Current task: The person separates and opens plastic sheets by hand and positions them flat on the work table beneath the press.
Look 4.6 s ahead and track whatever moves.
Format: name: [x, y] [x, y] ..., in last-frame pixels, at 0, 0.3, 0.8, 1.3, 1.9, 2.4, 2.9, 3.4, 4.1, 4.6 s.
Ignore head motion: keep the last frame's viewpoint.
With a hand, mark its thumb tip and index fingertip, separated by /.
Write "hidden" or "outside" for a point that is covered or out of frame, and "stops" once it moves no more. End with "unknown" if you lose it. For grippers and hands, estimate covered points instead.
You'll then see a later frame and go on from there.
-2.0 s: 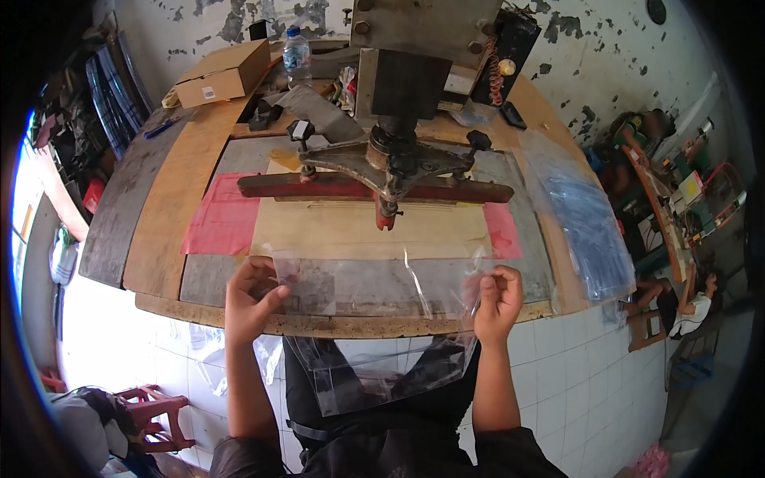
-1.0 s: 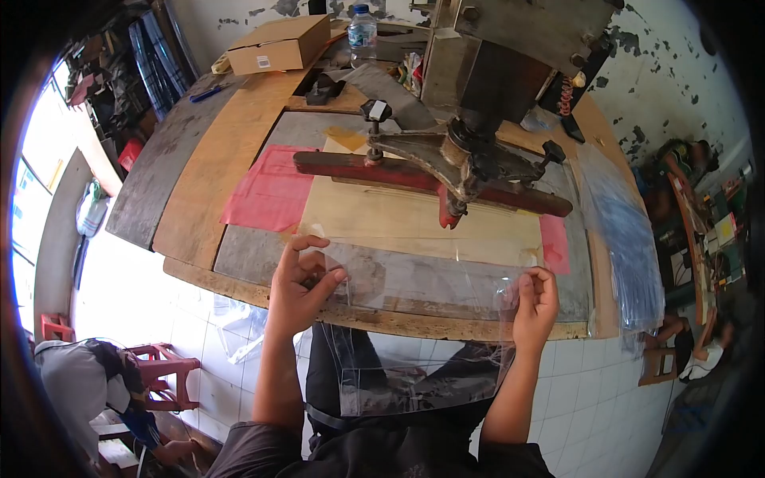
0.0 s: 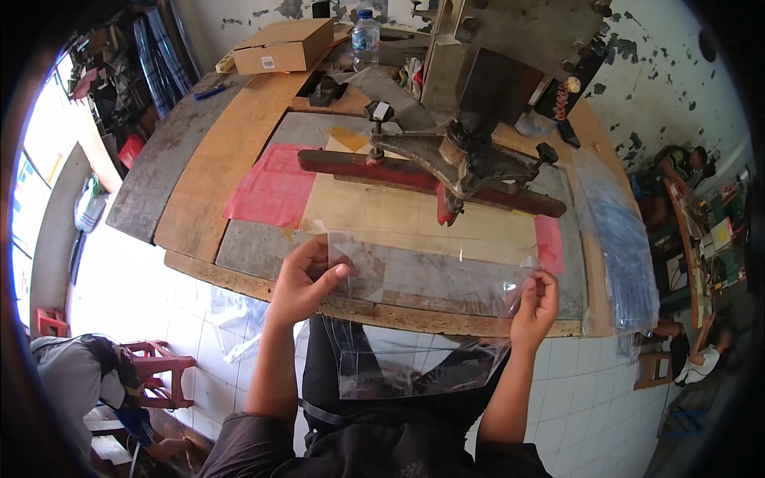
clear plastic sheet: [424, 315] [433, 317] [456, 339] [455, 338] [507, 385] [558, 428] [610, 377] [459, 357] [419, 321] [422, 319]
left hand: [346, 264]/[344, 238] [359, 256]/[359, 258] [371, 272]/[365, 285] [376, 279]/[376, 273] [455, 401]/[477, 361] outside/[586, 425] [490, 357]/[426, 222] [390, 279]/[399, 237] [344, 242]/[344, 233] [344, 240]/[343, 230]
right hand: [530, 280]/[531, 276] [542, 283]/[541, 275] [596, 316]/[599, 301] [588, 315]/[593, 299] [420, 433]/[497, 360] [568, 468]/[624, 391] unknown

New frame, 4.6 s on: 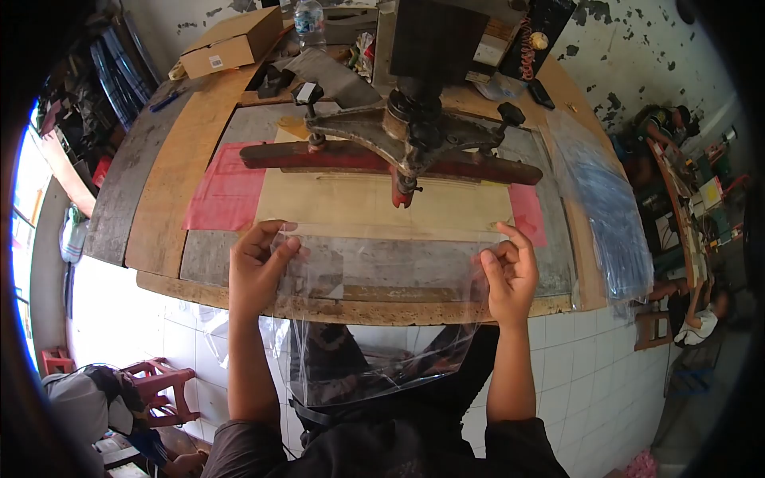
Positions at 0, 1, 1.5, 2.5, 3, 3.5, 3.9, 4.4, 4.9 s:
clear plastic sheet: [385, 315] [391, 281] [391, 282] [398, 272] stops
left hand: [292, 239]/[291, 227] [319, 199]/[314, 195] [318, 212]/[323, 200] [329, 209]/[330, 186] [328, 208]/[331, 186] [328, 210]/[328, 188] stops
right hand: [486, 253]/[500, 224] [468, 210]/[468, 202] [466, 210]/[465, 199] [470, 206]/[473, 193] [470, 204]/[473, 191] [468, 207]/[469, 188] [469, 213]/[465, 194] stops

